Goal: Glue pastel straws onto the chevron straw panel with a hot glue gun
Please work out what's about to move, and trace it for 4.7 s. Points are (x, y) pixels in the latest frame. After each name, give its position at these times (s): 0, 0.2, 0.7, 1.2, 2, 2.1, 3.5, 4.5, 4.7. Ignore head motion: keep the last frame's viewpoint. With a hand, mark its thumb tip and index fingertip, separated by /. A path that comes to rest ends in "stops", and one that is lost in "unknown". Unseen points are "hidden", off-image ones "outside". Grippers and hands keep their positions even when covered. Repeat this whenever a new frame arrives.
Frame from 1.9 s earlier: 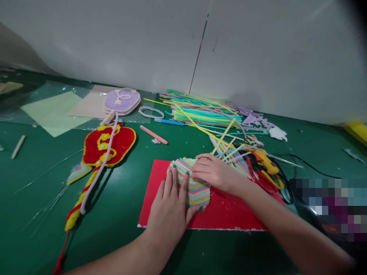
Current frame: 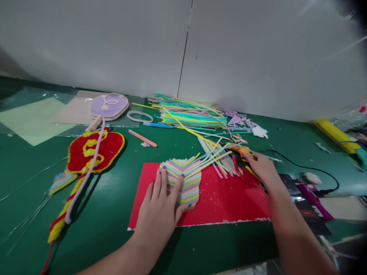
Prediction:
yellow hot glue gun: (245, 154) (248, 145) (248, 154) (221, 171) (214, 171) (212, 172) (225, 169) (231, 168) (241, 166)
left hand: (185, 202)/(181, 177) (185, 202)/(182, 177) (168, 176)/(167, 165) (180, 177)/(183, 179) (178, 178)/(180, 182) stops
right hand: (244, 153)/(247, 159) (253, 147)/(253, 153) (237, 166)/(255, 157) (218, 183)/(229, 172) (217, 185)/(222, 175) (217, 186)/(221, 175) (229, 182)/(233, 173) (233, 182)/(238, 172) (235, 178)/(249, 171)

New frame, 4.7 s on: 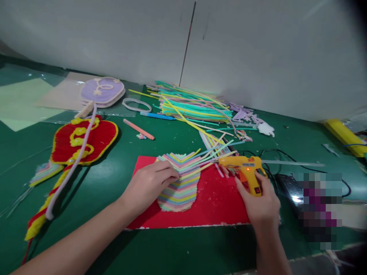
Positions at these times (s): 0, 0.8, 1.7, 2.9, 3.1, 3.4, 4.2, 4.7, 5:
yellow hot glue gun: (245, 166) (249, 153) stops
right hand: (237, 178)/(253, 171) (242, 153)/(242, 150) (207, 164)/(201, 166) (206, 164)/(202, 166) (206, 164)/(203, 165) (205, 163)/(201, 165) (206, 162)/(202, 164) (201, 165)/(199, 166) (201, 164)/(200, 165)

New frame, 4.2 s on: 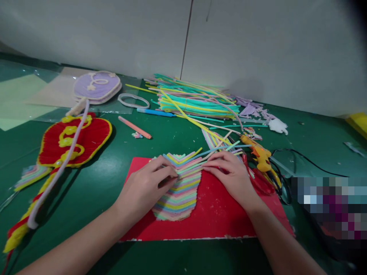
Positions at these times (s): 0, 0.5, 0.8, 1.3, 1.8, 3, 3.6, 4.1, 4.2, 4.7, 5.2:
pastel chevron straw panel: (175, 187) (175, 187) (175, 187) (175, 187) (175, 187) (174, 199) (167, 186) (174, 209) (180, 190) (195, 177) (186, 169)
pale yellow straw: (206, 166) (206, 166) (205, 166) (206, 166) (206, 165) (211, 164) (209, 135) (219, 141) (206, 129) (146, 143) (125, 189)
left hand: (173, 177)/(176, 180) (173, 176)/(177, 178) (172, 177)/(176, 179) (173, 176)/(176, 179) (172, 176)/(177, 179) (183, 170)/(180, 162) (182, 157)/(173, 147) (191, 180)/(179, 165) (189, 159)/(176, 152) (178, 179)/(170, 170) (168, 211)/(167, 202)
right hand: (208, 165)/(204, 167) (202, 168)/(200, 169) (203, 166)/(201, 167) (205, 164)/(204, 166) (204, 165)/(204, 167) (266, 148)/(246, 145) (229, 152)/(219, 146) (244, 117)/(234, 114) (238, 125)/(226, 126) (213, 162)/(213, 140) (189, 153)/(188, 136)

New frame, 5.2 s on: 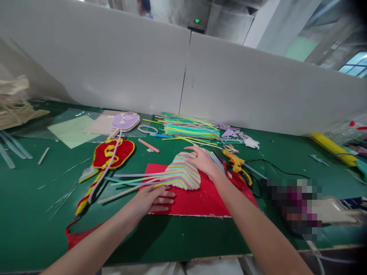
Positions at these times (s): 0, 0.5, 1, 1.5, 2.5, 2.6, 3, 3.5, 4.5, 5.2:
yellow hot glue gun: (235, 160) (235, 160) (238, 155) (221, 159) (209, 167) (208, 167) (207, 168) (208, 168) (207, 167) (212, 171)
pale yellow straw: (142, 186) (138, 190) hidden hidden (137, 191) stops
left hand: (172, 185)/(171, 189) (175, 184)/(178, 188) (183, 171)/(186, 171) (188, 177)/(194, 179) (184, 174)/(187, 172) (183, 174)/(183, 172) (189, 182)/(194, 182) (185, 172)/(185, 171) stops
right hand: (185, 159)/(184, 149) (241, 155)/(240, 160) (239, 157)/(239, 165) (224, 165)/(226, 163) (210, 177)/(214, 168) (209, 177)/(213, 168) (209, 178)/(212, 169) (211, 177)/(214, 171) (212, 176)/(212, 171) (217, 180)/(217, 174)

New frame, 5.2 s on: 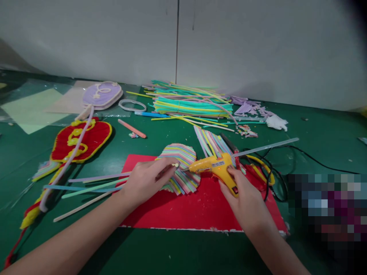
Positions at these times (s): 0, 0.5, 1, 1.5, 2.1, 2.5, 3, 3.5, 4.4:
yellow hot glue gun: (216, 167) (223, 172) (231, 180) (238, 183) (229, 169) (226, 171) (227, 173) (233, 178) (263, 138)
left hand: (173, 167)/(175, 166) (173, 167)/(175, 165) (173, 167)/(175, 165) (174, 167)/(175, 165) (174, 167)/(176, 165) (173, 166)/(176, 165) (174, 166)/(176, 164) (174, 167)/(175, 163) (177, 175)/(184, 168)
right hand: (223, 180)/(224, 170) (229, 189)/(230, 177) (239, 198)/(239, 186) (241, 202)/(248, 188) (222, 185)/(239, 177) (228, 185)/(235, 177) (235, 188)/(236, 179) (242, 195)/(242, 185) (256, 147)/(265, 148)

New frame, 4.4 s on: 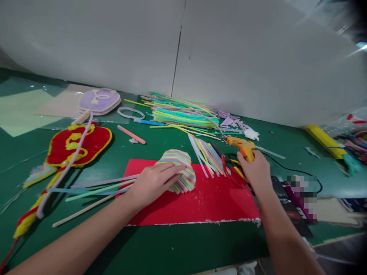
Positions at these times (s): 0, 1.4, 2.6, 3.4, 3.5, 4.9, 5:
yellow hot glue gun: (243, 146) (225, 147) stops
left hand: (179, 175)/(184, 170) (173, 189)/(175, 175) (186, 202)/(182, 175) (187, 208)/(192, 181) stops
right hand: (238, 153)/(244, 154) (194, 181)/(191, 181) (196, 181)/(192, 182) (196, 182)/(195, 185) (195, 183)/(195, 186) (195, 186)/(195, 188) (195, 186)/(195, 188)

